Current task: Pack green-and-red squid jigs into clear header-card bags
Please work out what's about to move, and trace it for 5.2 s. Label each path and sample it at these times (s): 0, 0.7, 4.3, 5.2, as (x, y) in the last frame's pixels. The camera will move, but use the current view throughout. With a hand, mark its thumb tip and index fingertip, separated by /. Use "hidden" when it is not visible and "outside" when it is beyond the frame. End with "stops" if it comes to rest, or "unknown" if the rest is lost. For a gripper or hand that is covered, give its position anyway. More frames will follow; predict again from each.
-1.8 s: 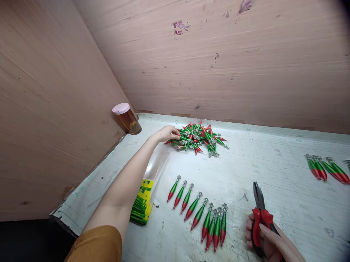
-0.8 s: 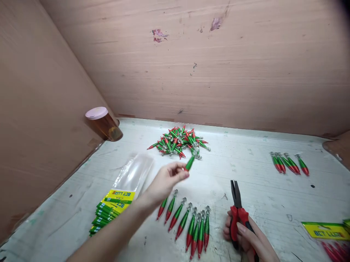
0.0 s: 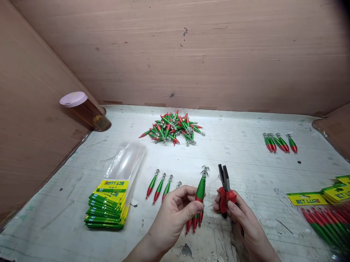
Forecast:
red-and-black pliers: (227, 194) (238, 212) hidden (209, 221)
green-and-red squid jig: (200, 191) (200, 192) (191, 193) (176, 178)
left hand: (205, 203)/(203, 198) (204, 204)/(199, 197) (191, 196)/(193, 189) (175, 181)/(179, 178)
right hand: (229, 198)/(220, 194) (232, 214)/(227, 200) unknown

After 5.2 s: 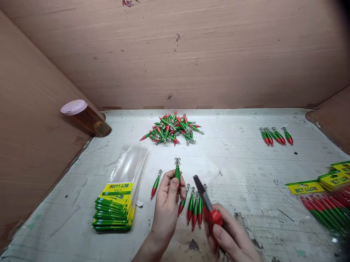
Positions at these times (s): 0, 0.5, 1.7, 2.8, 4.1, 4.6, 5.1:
red-and-black pliers: (212, 213) (216, 199) (217, 200) (219, 198) (213, 210) (216, 209) (203, 221)
green-and-red squid jig: (178, 175) (184, 182) (186, 183) (186, 184) (189, 186) (188, 186) (170, 177)
left hand: (177, 178)/(181, 176) (183, 184)/(187, 181) (185, 185)/(190, 185) (186, 189)/(190, 188) (188, 192)/(191, 192) (186, 193)/(191, 187) (171, 178)/(178, 177)
right hand: (212, 219)/(204, 208) (213, 209)/(212, 197) (214, 210)/(211, 207) (216, 207)/(215, 211) (217, 206)/(203, 226) (220, 205)/(207, 226) (204, 225)/(196, 222)

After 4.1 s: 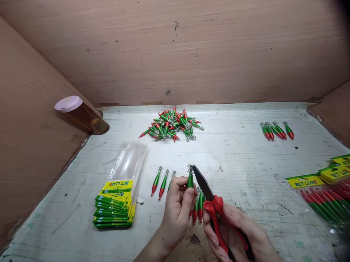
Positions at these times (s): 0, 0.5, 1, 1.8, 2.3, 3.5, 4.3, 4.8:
red-and-black pliers: (215, 206) (218, 205) (205, 216) (214, 196) (214, 196) (217, 185) (220, 200) (219, 203)
green-and-red squid jig: (190, 183) (189, 183) (170, 173) (183, 180) (183, 181) (186, 182) (184, 182) (185, 185)
left hand: (190, 189)/(192, 189) (187, 189)/(192, 183) (172, 175)/(179, 173) (182, 185)/(185, 181) (184, 186)/(188, 179) (188, 186)/(190, 191) (184, 184)/(187, 187) (184, 188)/(187, 187)
right hand: (219, 202)/(205, 222) (222, 201)/(209, 222) (206, 221)/(198, 217) (210, 205)/(208, 197) (211, 205)/(209, 207) (218, 191)/(221, 175) (215, 210)/(209, 189) (213, 212)/(211, 207)

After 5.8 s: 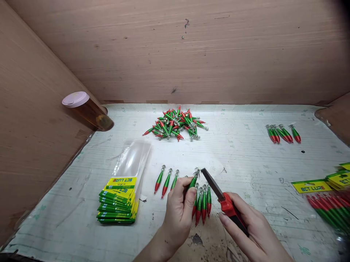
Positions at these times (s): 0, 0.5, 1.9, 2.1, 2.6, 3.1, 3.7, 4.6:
red-and-black pliers: (226, 205) (237, 196) (238, 194) (240, 170) (234, 169) (231, 168) stops
green-and-red squid jig: (192, 184) (191, 181) (193, 184) (200, 189) stops
left hand: (192, 188)/(197, 186) (190, 182)/(195, 186) (192, 187)/(197, 188) (198, 192)/(203, 192) (199, 192)/(204, 192) (197, 190)/(201, 187) (198, 190)/(200, 193) (200, 193)/(206, 189)
right hand: (221, 211)/(221, 215) (230, 206)/(230, 204) (230, 200)/(227, 200) (223, 179)/(223, 174) (216, 177)/(220, 172) (214, 175)/(218, 170) stops

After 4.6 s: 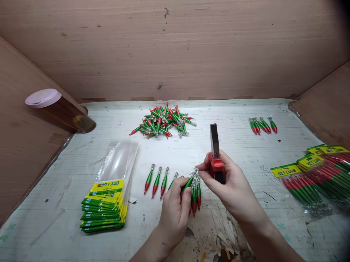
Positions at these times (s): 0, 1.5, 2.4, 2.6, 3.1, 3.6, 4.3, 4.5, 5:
red-and-black pliers: (217, 161) (211, 197) (209, 202) (203, 201) (198, 204) (198, 205) (201, 195) (204, 196) (205, 197)
green-and-red squid jig: (188, 183) (179, 180) (179, 178) (179, 178) (180, 179) (180, 181) (167, 175) (173, 178) (175, 179)
left hand: (188, 189)/(194, 185) (178, 184)/(182, 182) (178, 177)/(184, 178) (179, 178)/(184, 178) (179, 182)/(184, 184) (178, 183)/(183, 184) (165, 176)/(169, 176) (172, 182)/(176, 178) (173, 184)/(177, 178)
right hand: (200, 170)/(204, 165) (205, 204)/(210, 211) (217, 207)/(197, 209) (207, 207)/(191, 208) (200, 210)/(187, 213) (199, 212)/(191, 219) (197, 204)/(197, 208) (197, 202)/(201, 208) (199, 205)/(204, 211)

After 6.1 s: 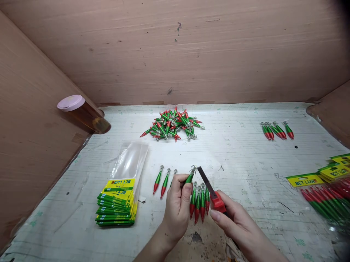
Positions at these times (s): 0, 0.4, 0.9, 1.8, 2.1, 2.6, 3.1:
right hand: (210, 209)/(211, 216) (209, 207)/(212, 214) (210, 207)/(214, 216) (213, 211)/(215, 220) (214, 211)/(210, 216) (212, 209)/(216, 218) (212, 207)/(220, 218)

